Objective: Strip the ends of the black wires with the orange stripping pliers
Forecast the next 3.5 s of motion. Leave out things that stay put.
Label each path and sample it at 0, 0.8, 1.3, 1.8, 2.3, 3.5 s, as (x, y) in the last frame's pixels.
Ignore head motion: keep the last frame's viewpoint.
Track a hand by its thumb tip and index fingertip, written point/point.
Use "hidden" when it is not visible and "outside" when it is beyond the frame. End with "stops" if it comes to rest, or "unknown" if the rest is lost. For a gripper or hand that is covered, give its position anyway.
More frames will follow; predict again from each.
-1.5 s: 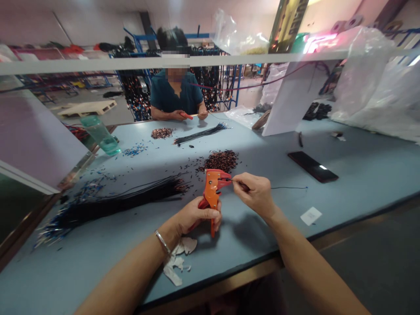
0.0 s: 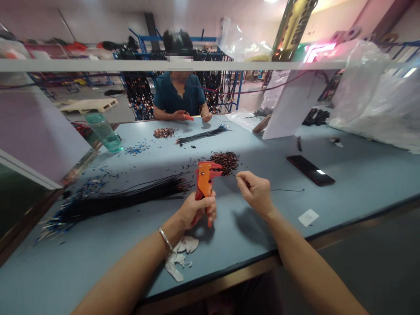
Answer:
orange wire stripping pliers: (205, 186) (204, 185) (224, 204) (222, 200) stops
single thin black wire: (272, 190) (267, 195) (268, 198) stops
left hand: (217, 199)/(212, 199) (218, 198)/(215, 196) (220, 208)/(221, 197) (218, 204)/(218, 193) (217, 204)/(218, 193) (212, 202)/(213, 201)
right hand: (241, 178)/(237, 181) (232, 182)/(232, 186) (228, 190)/(228, 192) (228, 197)/(230, 199) (227, 199)/(231, 202) (224, 201)/(227, 200)

